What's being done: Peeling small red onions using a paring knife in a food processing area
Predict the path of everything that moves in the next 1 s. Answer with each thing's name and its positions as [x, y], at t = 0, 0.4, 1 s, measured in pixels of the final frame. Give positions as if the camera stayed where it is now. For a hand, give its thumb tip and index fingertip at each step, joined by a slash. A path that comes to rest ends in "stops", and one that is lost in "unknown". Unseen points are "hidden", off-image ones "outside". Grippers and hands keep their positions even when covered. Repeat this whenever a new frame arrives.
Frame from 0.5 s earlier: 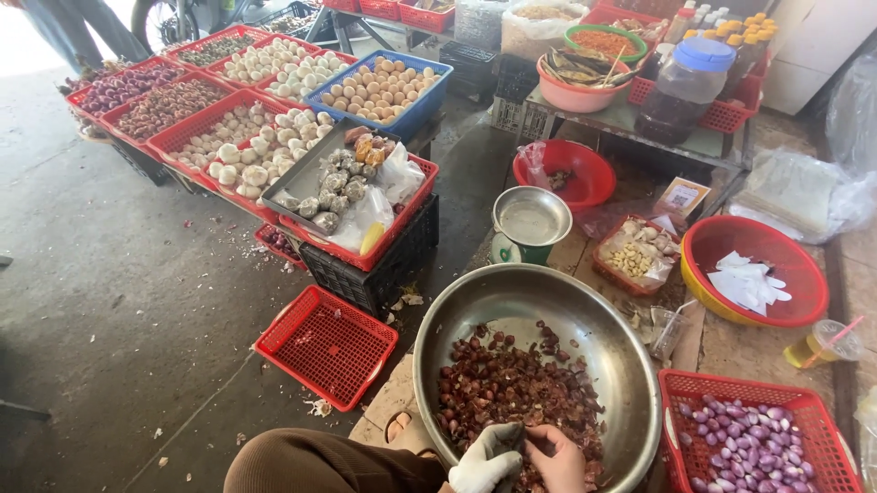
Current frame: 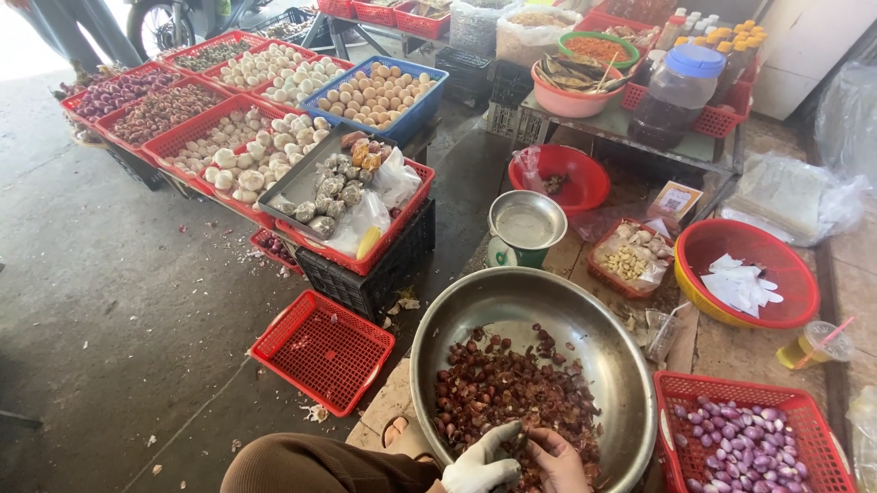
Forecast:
green-handled paring knife: [514, 451] [513, 452] [492, 486]
left hand: [515, 465]/[517, 425] [518, 458]/[519, 429] [513, 442]/[514, 422]

